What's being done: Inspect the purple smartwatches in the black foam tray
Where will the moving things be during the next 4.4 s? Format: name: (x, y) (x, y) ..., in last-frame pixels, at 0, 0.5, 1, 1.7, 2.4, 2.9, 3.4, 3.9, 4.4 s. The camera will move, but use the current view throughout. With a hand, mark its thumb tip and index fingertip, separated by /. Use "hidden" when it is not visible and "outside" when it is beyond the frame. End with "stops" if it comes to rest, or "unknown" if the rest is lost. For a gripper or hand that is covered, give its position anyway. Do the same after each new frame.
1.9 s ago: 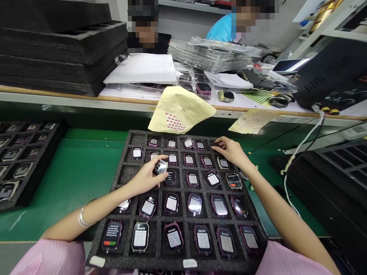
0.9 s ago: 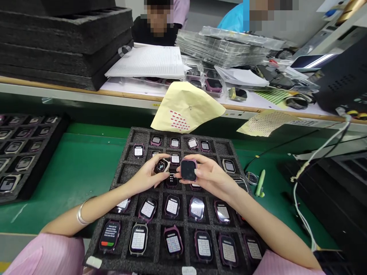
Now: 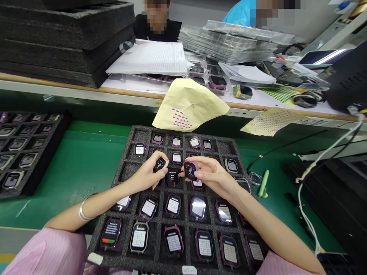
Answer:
left hand: (167, 168)/(166, 161) (169, 169)/(167, 161) (168, 168)/(166, 162) (173, 170)/(170, 152) (167, 166)/(172, 158) (169, 172)/(173, 158) (168, 169)/(168, 159) stops
right hand: (194, 173)/(186, 158) (194, 173)/(187, 158) (192, 174)/(186, 160) (193, 165)/(185, 157) (191, 168)/(183, 154) (190, 168)/(183, 155) (192, 163)/(183, 157) stops

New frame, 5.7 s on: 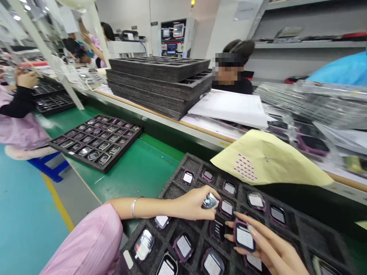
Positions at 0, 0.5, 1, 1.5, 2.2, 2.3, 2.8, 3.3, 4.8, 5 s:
cream-cased smartwatch: (210, 202) (207, 202) (214, 211) (216, 214) (237, 237) (247, 247) (250, 246) (274, 255) (267, 247) (262, 244)
purple smartwatch: (244, 237) (243, 240) (244, 240) (243, 239) hidden hidden hidden (241, 249) (218, 224) (214, 219)
left hand: (213, 216)/(219, 201) (215, 213)/(218, 199) (216, 212)/(222, 205) (214, 224)/(225, 206) (239, 263)/(250, 229) (252, 274)/(263, 235) (256, 273)/(257, 236) (249, 274)/(255, 214) (224, 244)/(226, 222) (219, 239)/(226, 218)
right hand: (250, 223)/(234, 213) (246, 228)/(233, 216) (248, 230)/(234, 217) (246, 232)/(236, 217) (261, 243)/(235, 224) (267, 246)/(238, 225) (271, 254)/(245, 226) (288, 258)/(263, 226) (276, 245)/(253, 222) (271, 243)/(249, 221)

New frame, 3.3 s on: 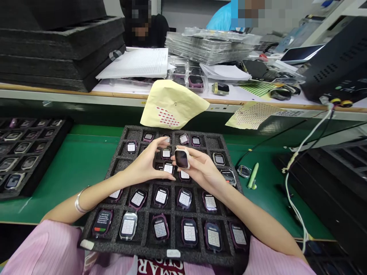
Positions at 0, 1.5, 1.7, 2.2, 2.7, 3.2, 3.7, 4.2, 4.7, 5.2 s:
purple smartwatch: (168, 168) (156, 163) stops
left hand: (175, 178)/(173, 141) (161, 172)/(162, 158) (159, 171)/(163, 155) (158, 171)/(163, 152) (158, 170)/(162, 151) (159, 171)/(163, 152) (159, 171)/(163, 151) (159, 170)/(164, 152) (158, 165)/(163, 153) (160, 159)/(164, 154)
right hand: (186, 156)/(177, 146) (183, 153)/(174, 147) (182, 154)/(172, 148) (181, 155)/(172, 150) (182, 154)/(172, 149) (175, 168)/(172, 149) (176, 167)/(170, 150) (178, 158)/(174, 153) (182, 154)/(173, 151) (180, 155)/(174, 151)

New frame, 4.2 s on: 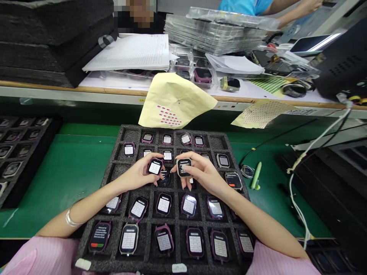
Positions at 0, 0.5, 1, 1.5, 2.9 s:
cream-cased smartwatch: (184, 167) (183, 168) (185, 167) (186, 167) (184, 178)
left hand: (161, 178)/(165, 157) (159, 172)/(164, 158) (162, 166)/(166, 159) (155, 172)/(163, 157) (154, 181)/(162, 163)

